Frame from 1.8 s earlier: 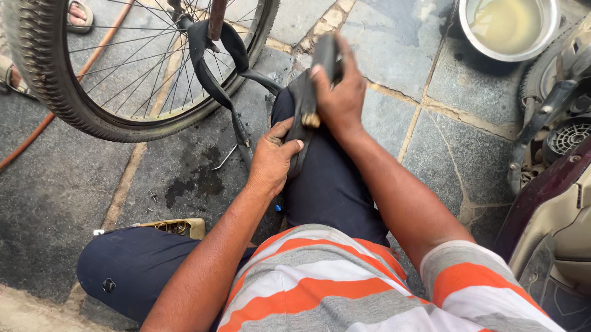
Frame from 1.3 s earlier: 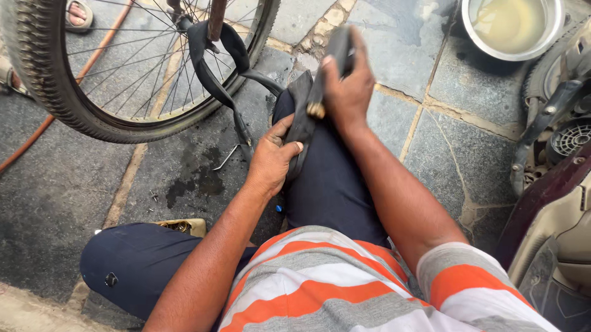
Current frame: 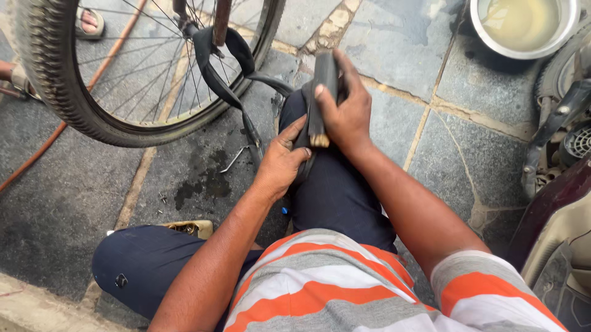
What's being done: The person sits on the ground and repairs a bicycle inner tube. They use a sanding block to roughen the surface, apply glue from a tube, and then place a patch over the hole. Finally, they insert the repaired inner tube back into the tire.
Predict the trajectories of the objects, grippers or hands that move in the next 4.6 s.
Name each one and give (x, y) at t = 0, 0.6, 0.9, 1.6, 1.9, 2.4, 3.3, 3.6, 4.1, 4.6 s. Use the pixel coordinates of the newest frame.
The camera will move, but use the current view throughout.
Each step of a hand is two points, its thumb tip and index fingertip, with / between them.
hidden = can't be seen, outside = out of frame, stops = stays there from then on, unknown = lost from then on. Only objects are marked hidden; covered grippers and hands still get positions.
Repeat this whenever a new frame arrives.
sandpaper-wrapped wooden sanding block: (322, 99) (357, 64) (324, 110) (336, 123) (328, 75) (336, 71) (323, 110) (323, 162) (324, 160) (324, 151)
left hand: (309, 154)/(311, 116) (306, 153)/(309, 115) (308, 155)/(319, 121) (308, 153)/(312, 118) (310, 151)/(315, 120) (309, 151)/(316, 130) (306, 154)/(318, 133) (302, 157)/(315, 134) (306, 155)/(320, 132) (310, 153)/(321, 127)
right hand: (322, 93)/(341, 56) (352, 60)/(382, 28) (319, 104)/(340, 63) (330, 107)/(358, 64) (324, 64)/(348, 21) (332, 63)/(359, 24) (322, 97)/(339, 57) (327, 149)/(343, 110) (324, 145)/(340, 104) (324, 142)/(339, 103)

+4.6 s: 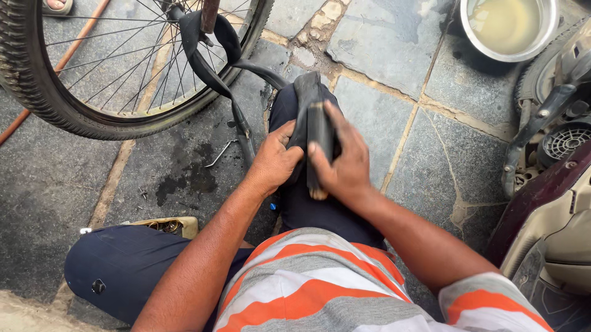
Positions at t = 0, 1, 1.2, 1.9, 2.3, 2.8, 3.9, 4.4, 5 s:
sandpaper-wrapped wooden sanding block: (319, 149) (316, 117) (342, 87) (313, 152) (317, 159) (309, 160) (313, 91) (312, 102) (342, 76)
left hand: (302, 151)/(314, 124) (300, 147)/(307, 110) (297, 147)/(307, 121) (300, 145)/(312, 133) (297, 148)/(306, 133) (298, 148)/(307, 128) (298, 149)/(303, 109) (294, 150)/(304, 134) (292, 150)/(305, 126)
right hand: (318, 140)/(335, 101) (311, 113)/(328, 73) (336, 81)/(365, 44) (311, 152)/(324, 113) (318, 141)/(338, 102) (310, 142)/(325, 102) (313, 85)/(330, 45) (311, 96)/(328, 57) (333, 72)/(357, 36)

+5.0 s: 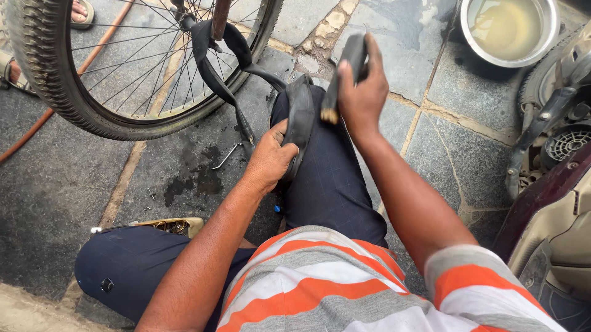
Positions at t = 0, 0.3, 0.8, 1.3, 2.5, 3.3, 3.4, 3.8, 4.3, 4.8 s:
sandpaper-wrapped wooden sanding block: (344, 78) (314, 112) (313, 98) (309, 111) (336, 60) (279, 61) (279, 59) (370, 75) (201, 171) (193, 243)
black bicycle inner tube: (300, 118) (296, 119) (296, 119) (294, 121) (298, 118) (292, 125) (292, 124) (322, 127) (254, 185) (254, 185)
left hand: (296, 150)/(308, 127) (299, 150)/(311, 121) (296, 150)/(296, 110) (302, 145)/(307, 127) (296, 148)/(298, 123) (291, 154)/(294, 131) (290, 152)/(294, 130) (314, 145)/(324, 117) (212, 200)/(198, 158) (203, 249)/(183, 251)
right hand: (334, 75)/(358, 41) (314, 107)/(327, 69) (309, 91)/(324, 53) (306, 102)/(322, 64) (334, 45)/(351, 2) (292, 72)/(271, 44) (292, 69)/(272, 43) (369, 70)/(379, 32) (211, 160)/(194, 146) (198, 200)/(181, 195)

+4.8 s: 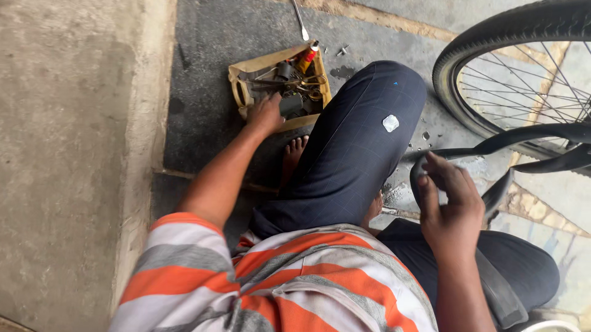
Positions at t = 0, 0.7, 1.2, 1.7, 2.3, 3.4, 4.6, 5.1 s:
yellow and red glue tube: (307, 58) (313, 60) (344, 38) (514, 215) (474, 245) (477, 327) (522, 327) outside
small blue and foil repair patch: (391, 123) (391, 123) (435, 190) (472, 245) (437, 261) hidden (408, 223) (406, 221)
small black glue cap: (316, 43) (319, 51) (375, 101) outside outside outside hidden hidden
left hand: (283, 118)/(276, 95) (318, 61)/(318, 48) (332, 79)/(348, 76) (491, 221)/(502, 218) (458, 244)/(455, 247) outside/(431, 320) (437, 188)/(429, 213) (437, 189)/(425, 211)
right hand: (425, 179)/(429, 159) (395, 136)/(404, 102) (407, 162)/(418, 158) (510, 285)/(548, 281) (487, 287)/(507, 276) outside/(475, 318) (534, 331)/(523, 316) outside/(540, 331)

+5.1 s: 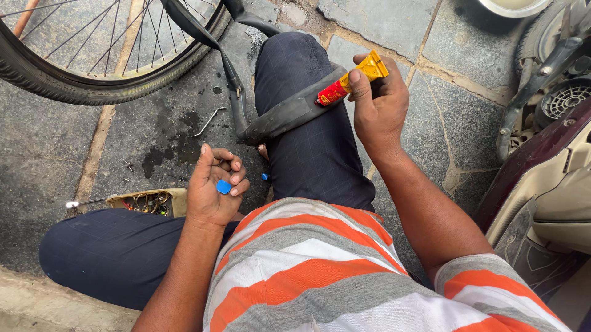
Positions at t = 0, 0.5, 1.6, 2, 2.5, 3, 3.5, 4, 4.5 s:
yellow and red glue tube: (352, 79) (390, 56) (209, 163) (204, 164) (193, 163) (190, 155) (95, 195) (157, 224) hidden
small blue and foil repair patch: (223, 186) (238, 190) hidden hidden hidden hidden hidden hidden hidden
small black glue cap: hidden hidden (240, 159) (222, 162) (223, 152) hidden hidden hidden hidden
left hand: (201, 147)/(226, 157) (248, 161)/(255, 142) (237, 166)/(220, 145) (236, 167)/(216, 147) (226, 163)/(206, 145) (220, 151)/(205, 135) (121, 179)/(107, 174) (112, 204)/(112, 194) (236, 124)/(235, 111)
right hand: (354, 70)/(359, 60) (398, 37)/(408, 16) (245, 163)/(246, 145) (232, 170)/(222, 160) (228, 158)/(226, 149) (219, 141)/(200, 119) (183, 169)/(150, 145) (227, 150)/(211, 138) (335, 105)/(338, 85)

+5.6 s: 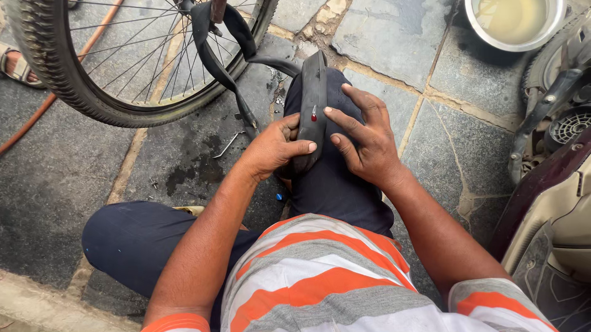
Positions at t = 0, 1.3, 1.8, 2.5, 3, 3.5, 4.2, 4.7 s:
right hand: (328, 138)/(326, 113) (315, 154)/(311, 126) (316, 156)/(313, 127) (318, 143)/(313, 116) (317, 145)/(311, 117) (316, 141)/(312, 117) (317, 147)/(312, 119) (362, 145)/(360, 128)

